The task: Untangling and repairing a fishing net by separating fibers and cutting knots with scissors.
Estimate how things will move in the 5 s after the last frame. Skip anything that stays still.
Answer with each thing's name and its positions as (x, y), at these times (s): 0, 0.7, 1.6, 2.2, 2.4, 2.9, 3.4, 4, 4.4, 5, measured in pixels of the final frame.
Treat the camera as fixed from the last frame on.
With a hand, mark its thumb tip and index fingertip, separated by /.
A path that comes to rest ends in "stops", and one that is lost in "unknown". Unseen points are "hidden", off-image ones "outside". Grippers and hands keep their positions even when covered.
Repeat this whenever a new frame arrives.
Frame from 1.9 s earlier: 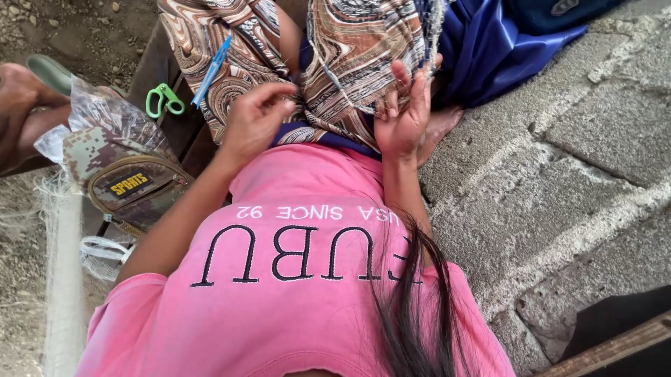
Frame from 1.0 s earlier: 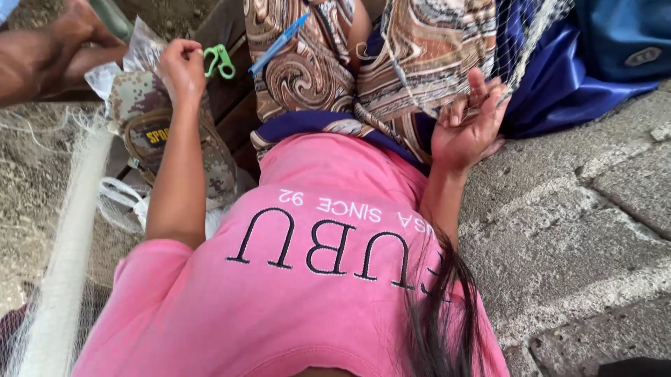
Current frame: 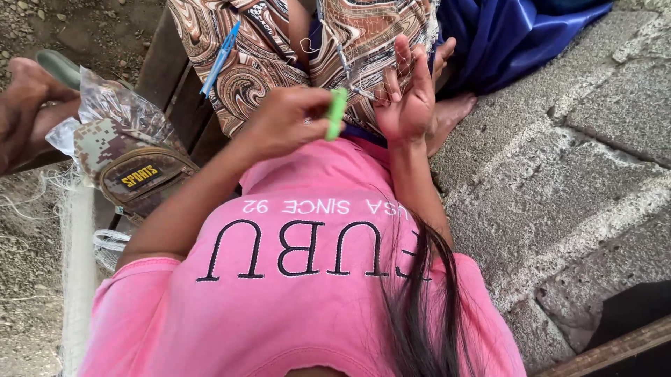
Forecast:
green-handled scissors: (337, 109) (361, 85) (360, 80) (358, 79) (356, 76) (353, 81) (353, 73) (354, 69) (337, 67) (349, 57)
left hand: (338, 128)/(345, 108) (348, 106)/(333, 101) (350, 102)/(332, 97) (339, 98)/(326, 97) (340, 97)/(325, 92) (336, 103)/(320, 99) (337, 95)/(323, 89) (338, 92)/(323, 94) (323, 93)/(320, 78) (331, 75)/(322, 63)
right hand: (423, 58)/(448, 39) (420, 60)/(453, 43) (415, 58)/(409, 56) (414, 58)/(407, 59) (412, 55)/(409, 57) (411, 56)/(406, 59) (408, 57)/(406, 60) (408, 55)/(402, 55) (414, 54)/(445, 41) (425, 59)/(452, 39)

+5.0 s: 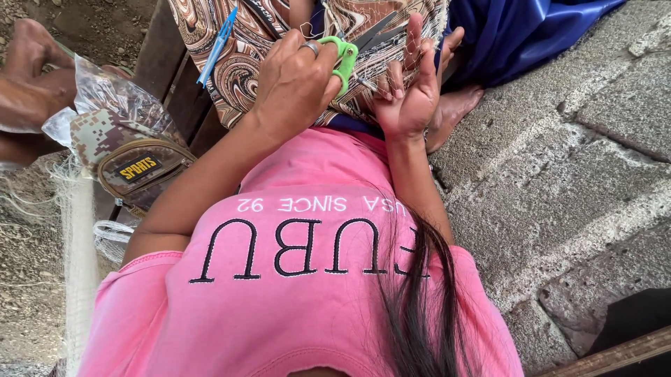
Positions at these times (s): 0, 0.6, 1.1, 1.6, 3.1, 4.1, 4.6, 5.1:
green-handled scissors: (350, 50) (122, 48) (149, 71) (151, 80) stops
fishing net with weighted line: (398, 50) (404, 50) (406, 47) (408, 47) (405, 38) (408, 45) (386, 57) (404, 51)
left hand: (331, 69)/(321, 56) (120, 71)/(120, 62) (159, 86)/(148, 82) (225, 44)/(233, 53) (308, 5)/outside (358, 115)/(355, 118) (361, 143)/(358, 141) (379, 116)/(360, 122)
right hand: (430, 52)/(460, 31) (436, 51)/(457, 33) (439, 52)/(457, 34) (442, 50)/(457, 37) (434, 34)/(435, 32) (432, 38)/(442, 34) (414, 25)/(395, 28) (428, 40)/(434, 43)

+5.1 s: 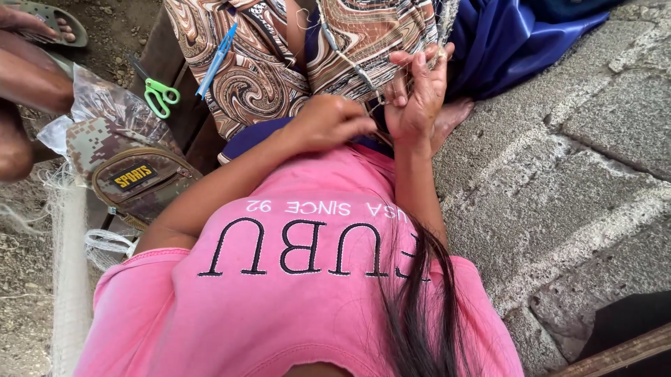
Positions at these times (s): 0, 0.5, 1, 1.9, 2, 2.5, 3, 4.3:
blue netting needle: (216, 62) (216, 62) (216, 62) (216, 62) (216, 62) (199, 53) (322, 41) (388, 153)
fishing net with weighted line: (398, 65) (378, 63) (366, 56) (375, 44) (379, 42) (383, 44) (392, 48) (385, 45)
left hand: (375, 127)/(357, 132) (315, 49)/(320, 48) (301, 58)/(301, 56) (295, 75)/(302, 68) (248, 61)/(249, 45) (205, 55)/(211, 38) (331, 38)/(344, 26) (415, 158)/(421, 164)
right hand: (422, 56)/(427, 58) (410, 50)/(421, 50) (415, 41)/(408, 34) (396, 45)/(401, 45) (397, 43)/(401, 46) (398, 46)/(399, 52) (401, 47)/(403, 51) (395, 48)/(396, 52)

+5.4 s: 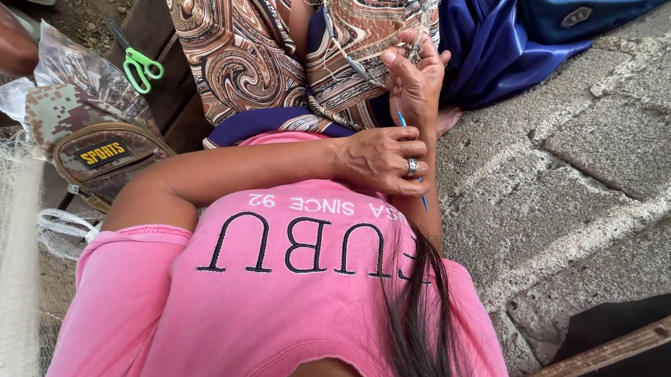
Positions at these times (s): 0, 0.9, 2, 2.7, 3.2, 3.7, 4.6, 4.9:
blue netting needle: (413, 160) (410, 170) (357, 45) (383, 49) (333, 40) (276, 145) (287, 113) (292, 116)
fishing net with weighted line: (396, 44) (396, 45) (391, 40) (399, 40) (388, 45) (367, 46) stops
left hand: (426, 180)/(421, 183) (424, 187)/(426, 192) (362, 55)/(379, 48) (380, 49)/(394, 46) (354, 75)/(355, 69) (314, 166)/(343, 166) (331, 130)/(341, 110) (335, 133)/(341, 120)
right hand: (385, 53)/(404, 39) (384, 56)/(403, 37) (380, 57)/(403, 19) (375, 55)/(386, 20) (372, 54)/(379, 15) (352, 59)/(363, 17) (340, 67)/(356, 23) (348, 61)/(364, 23)

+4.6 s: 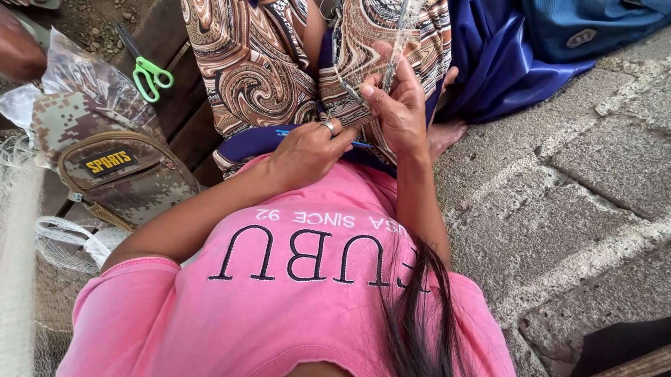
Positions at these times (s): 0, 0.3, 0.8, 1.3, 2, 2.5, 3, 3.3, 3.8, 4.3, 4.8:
blue netting needle: (323, 138) (329, 139) (324, 77) (366, 72) (381, 61) (367, 51) (360, 35) (354, 22) (343, 84) (354, 176) (373, 182)
fishing net with weighted line: (380, 68) (383, 69) (400, 69) (405, 55) (395, 65) (401, 63) (402, 60) (401, 60) (385, 61) (378, 59) (376, 64)
left hand: (348, 146)/(358, 128) (352, 150)/(358, 137) (339, 74)/(360, 71) (386, 85)/(397, 72) (394, 57)/(413, 53) (385, 58)/(395, 49) (382, 71)/(393, 54) (382, 58)/(371, 58) (372, 126)/(367, 122) (376, 193)/(373, 193) (385, 195)/(393, 195)
right hand: (362, 87)/(378, 46) (369, 82)/(385, 45) (382, 87)/(406, 46) (383, 86)/(408, 37) (385, 75)/(398, 42) (385, 77)/(394, 38) (376, 78)/(388, 39) (376, 76)/(387, 43) (362, 83)/(376, 39) (363, 72)/(377, 35) (361, 77)/(373, 39)

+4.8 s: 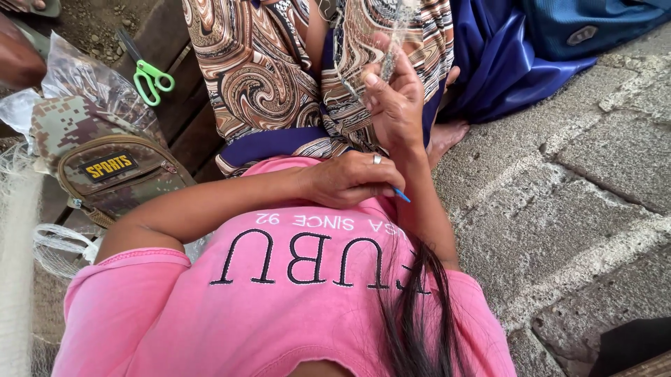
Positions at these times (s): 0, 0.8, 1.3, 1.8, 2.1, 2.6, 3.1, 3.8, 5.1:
blue netting needle: (380, 179) (405, 186) (414, 183) (325, 33) (322, 54) (361, 67) (375, 183) (389, 194) (368, 54)
fishing net with weighted line: (380, 61) (391, 65) (393, 66) (400, 62) (398, 60) (396, 51) (388, 60) (383, 59) (392, 52)
left hand: (392, 192)/(400, 192) (417, 202)/(433, 199) (428, 201)/(447, 199) (363, 37)/(370, 30) (341, 47)/(353, 57) (388, 85)/(402, 75) (397, 200)/(389, 204) (406, 212)/(402, 218) (382, 56)/(366, 58)
right hand: (365, 74)/(376, 36) (373, 81)/(401, 39) (373, 84)/(403, 39) (392, 71)/(403, 40) (389, 71)/(400, 40) (375, 82)/(394, 47) (380, 76)/(390, 37) (367, 72)/(386, 33) (370, 75)/(394, 35)

